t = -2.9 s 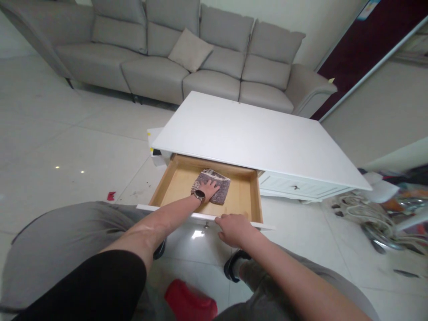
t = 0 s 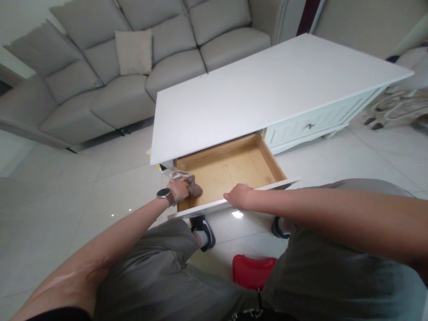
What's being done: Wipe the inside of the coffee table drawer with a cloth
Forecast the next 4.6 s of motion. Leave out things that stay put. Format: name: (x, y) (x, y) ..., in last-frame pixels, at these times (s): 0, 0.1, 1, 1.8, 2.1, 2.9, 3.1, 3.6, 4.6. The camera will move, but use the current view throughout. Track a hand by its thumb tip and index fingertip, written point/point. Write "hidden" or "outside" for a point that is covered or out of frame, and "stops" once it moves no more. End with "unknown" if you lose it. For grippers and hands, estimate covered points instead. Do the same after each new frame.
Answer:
purple-brown patterned cloth: hidden (187, 183) (186, 173) stops

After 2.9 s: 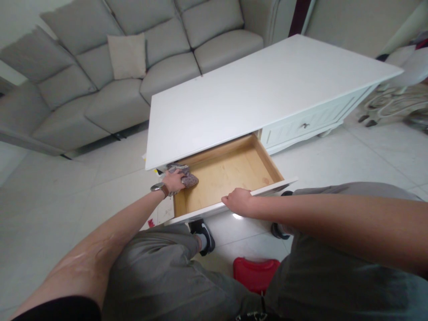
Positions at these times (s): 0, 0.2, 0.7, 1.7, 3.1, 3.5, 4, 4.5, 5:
purple-brown patterned cloth: (183, 176) (183, 176) (183, 176) (183, 176) (182, 176) (183, 177) (178, 182) (174, 188) (152, 189)

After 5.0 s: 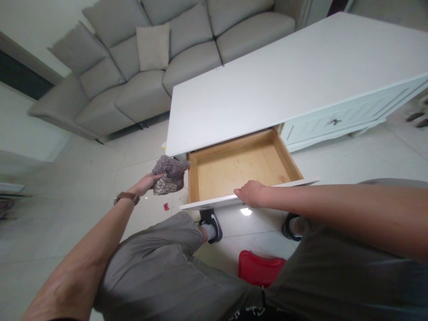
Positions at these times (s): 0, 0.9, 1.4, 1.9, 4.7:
purple-brown patterned cloth: (170, 175) (179, 177) (180, 177) (182, 178) hidden
left hand: (168, 174)/(166, 175) (179, 179)/(182, 175) unknown

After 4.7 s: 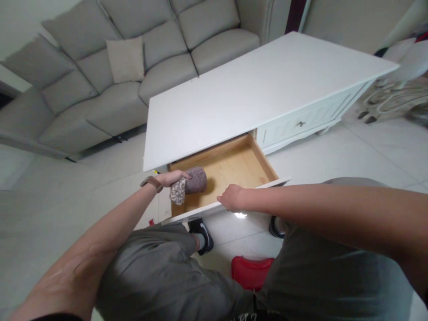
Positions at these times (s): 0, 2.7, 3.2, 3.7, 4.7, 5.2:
purple-brown patterned cloth: hidden (180, 171) (234, 153) (225, 151) (212, 156) (225, 151)
right hand: (230, 210)/(222, 204) (184, 178)/(180, 169) (231, 157)/(230, 156) (224, 156)/(224, 146) (209, 162)/(208, 163) (218, 156)/(217, 157)

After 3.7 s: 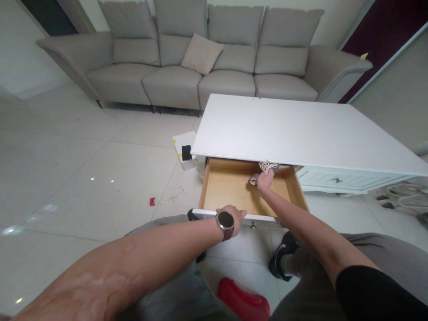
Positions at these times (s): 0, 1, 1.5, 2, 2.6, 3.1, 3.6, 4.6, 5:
purple-brown patterned cloth: (265, 171) (250, 169) (264, 171) (225, 167) (284, 172) stops
right hand: (263, 175)/(264, 167) (246, 173)/(242, 174) (256, 173)/(252, 173) (217, 170)/(214, 169) (277, 176)/(273, 174) (274, 175)/(270, 173) stops

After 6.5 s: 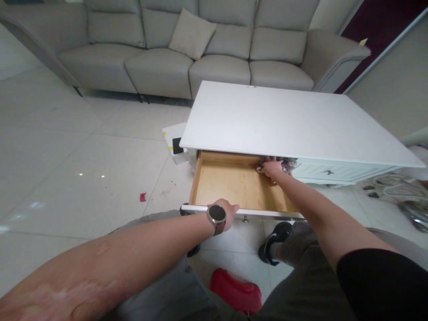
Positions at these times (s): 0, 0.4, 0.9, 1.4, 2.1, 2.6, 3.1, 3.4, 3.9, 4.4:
purple-brown patterned cloth: (277, 167) (277, 166) (277, 166) (277, 167) (277, 167) (277, 167) (277, 167) (277, 167) (268, 165) (217, 160)
right hand: (264, 169)/(263, 167) (265, 170)/(263, 167) (264, 170)/(263, 167) (265, 170)/(263, 167) (264, 169)/(263, 166) (265, 169)/(263, 167) (264, 168)/(263, 166) (263, 169)/(263, 166) (259, 170)/(254, 166) (208, 163)/(205, 163)

